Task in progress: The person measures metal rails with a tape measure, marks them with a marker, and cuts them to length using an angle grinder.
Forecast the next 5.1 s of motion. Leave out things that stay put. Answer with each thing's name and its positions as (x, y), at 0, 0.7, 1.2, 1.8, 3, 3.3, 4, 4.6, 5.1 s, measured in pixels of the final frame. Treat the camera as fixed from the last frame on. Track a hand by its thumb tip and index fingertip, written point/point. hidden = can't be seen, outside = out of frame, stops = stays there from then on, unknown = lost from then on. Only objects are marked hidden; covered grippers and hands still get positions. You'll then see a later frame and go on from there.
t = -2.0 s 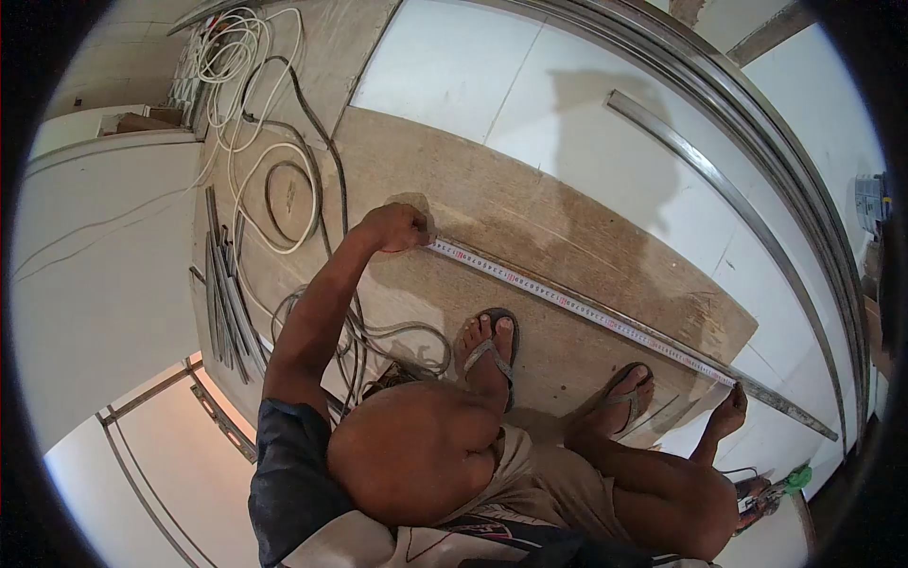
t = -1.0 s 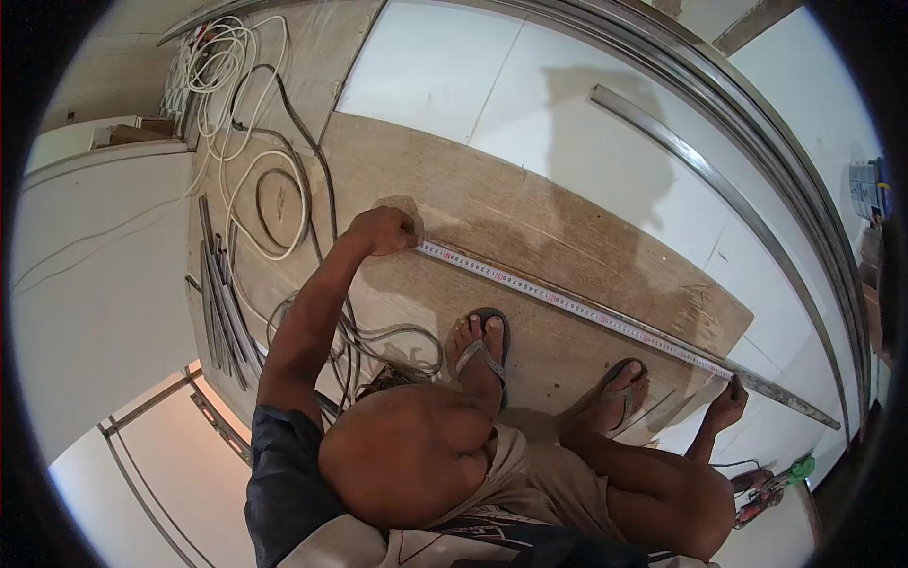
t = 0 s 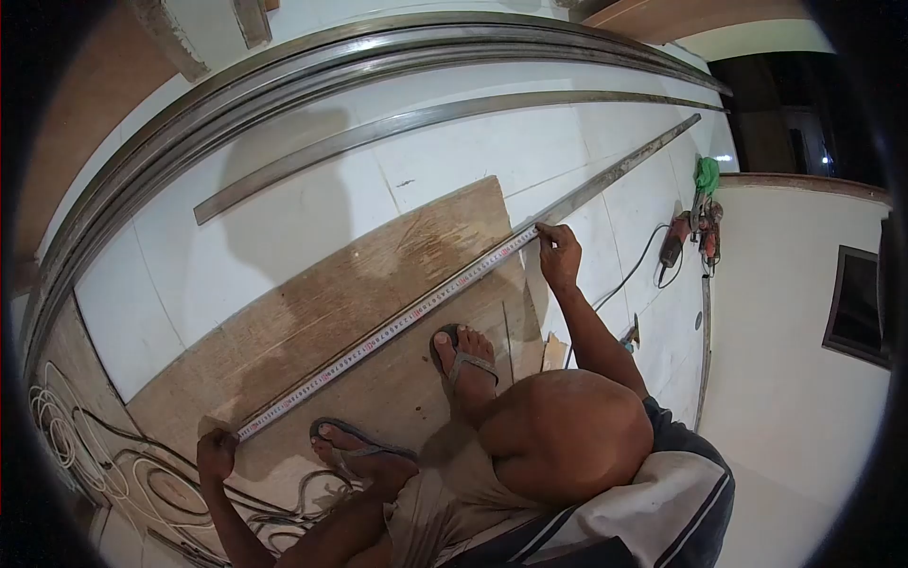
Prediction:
red tape measure with white blade: (386, 335) (391, 335) (389, 334) (389, 334) (386, 334) (388, 334) (351, 359) (349, 362) (372, 348)

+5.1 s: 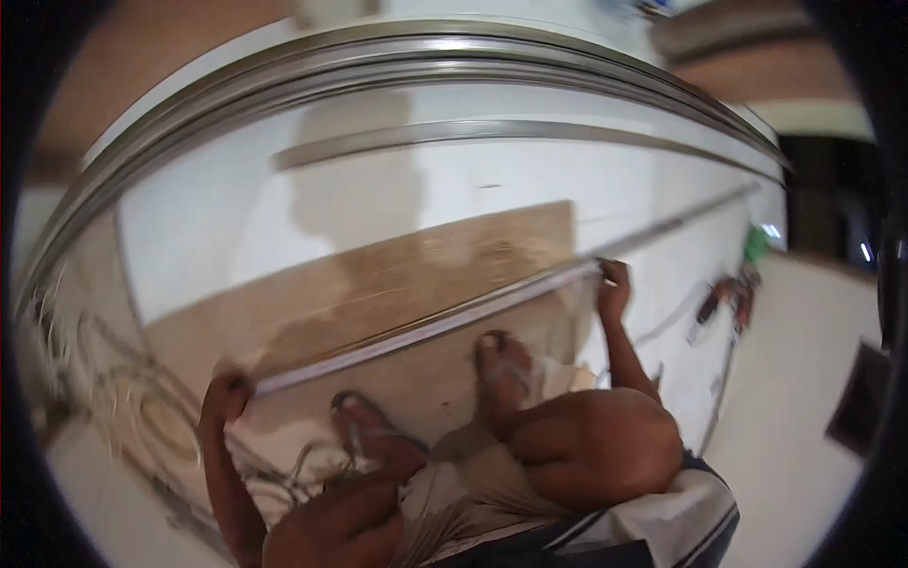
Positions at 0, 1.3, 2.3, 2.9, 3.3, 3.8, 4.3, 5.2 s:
red tape measure with white blade: (423, 332) (441, 327) (414, 333) (398, 337) (399, 337) (418, 332) (425, 328) (440, 323)

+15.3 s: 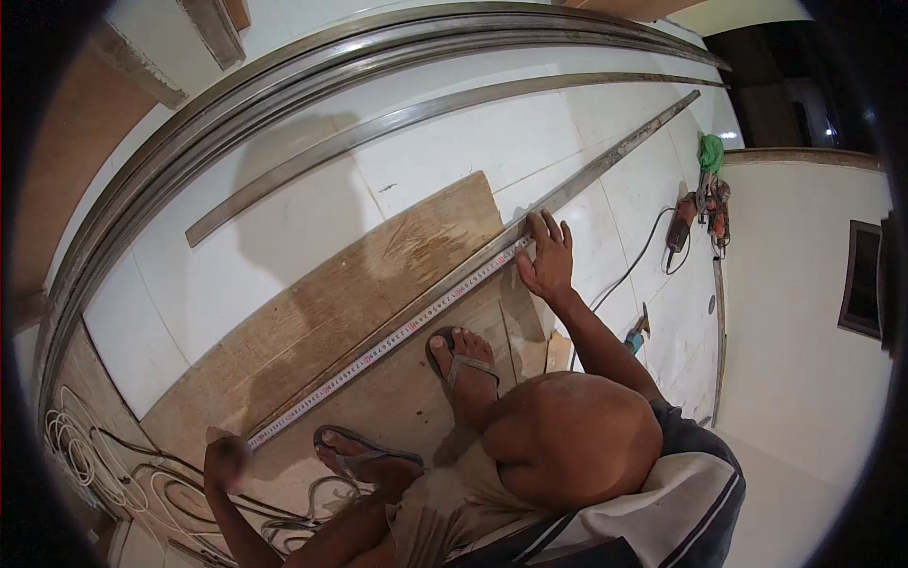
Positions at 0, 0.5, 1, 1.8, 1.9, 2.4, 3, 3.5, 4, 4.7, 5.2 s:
red tape measure with white blade: (389, 344) (387, 345) (386, 346) (387, 335) (391, 334) (395, 350) (368, 359) stops
left hand: (241, 448)/(240, 454) (241, 446)/(240, 453) (241, 446)/(240, 454) (241, 450)/(242, 457) (244, 451)/(245, 458) (249, 469)/(253, 479) (242, 457)/(244, 466) (244, 456)/(241, 461) (248, 453)/(246, 458) (243, 451)/(247, 454) (241, 449)/(242, 452)
right hand: (521, 251)/(532, 218) (516, 248)/(534, 221) (515, 245)/(534, 216) (535, 230)/(534, 216) (536, 228)/(535, 216) (582, 189)/(579, 175) (591, 180)/(591, 170) (592, 180)/(591, 173) (575, 189)/(573, 179) (571, 199)/(570, 190) (574, 199)/(571, 190)

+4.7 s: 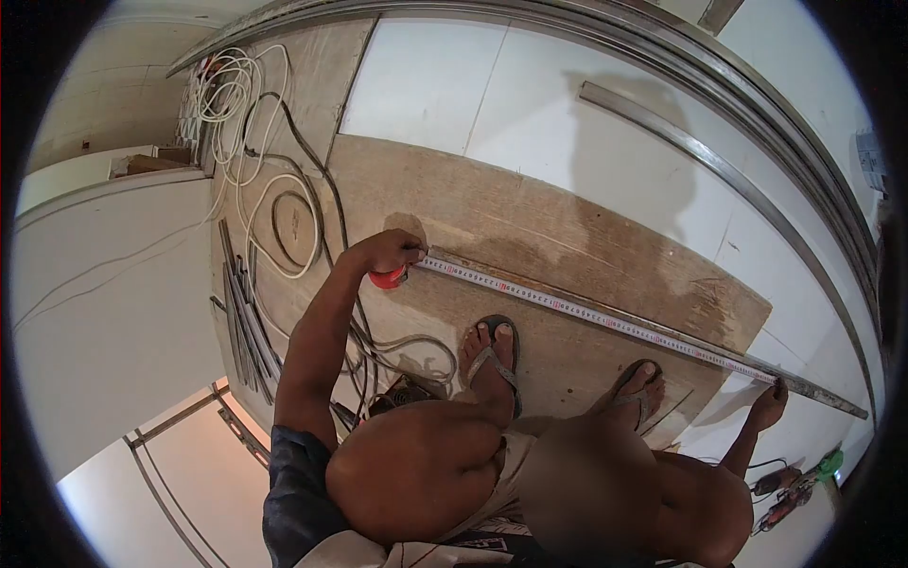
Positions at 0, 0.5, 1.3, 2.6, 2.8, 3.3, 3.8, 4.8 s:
red tape measure with white blade: (593, 317) (593, 316) (593, 317) (659, 336) (657, 337) (656, 340) (660, 337) (598, 316)

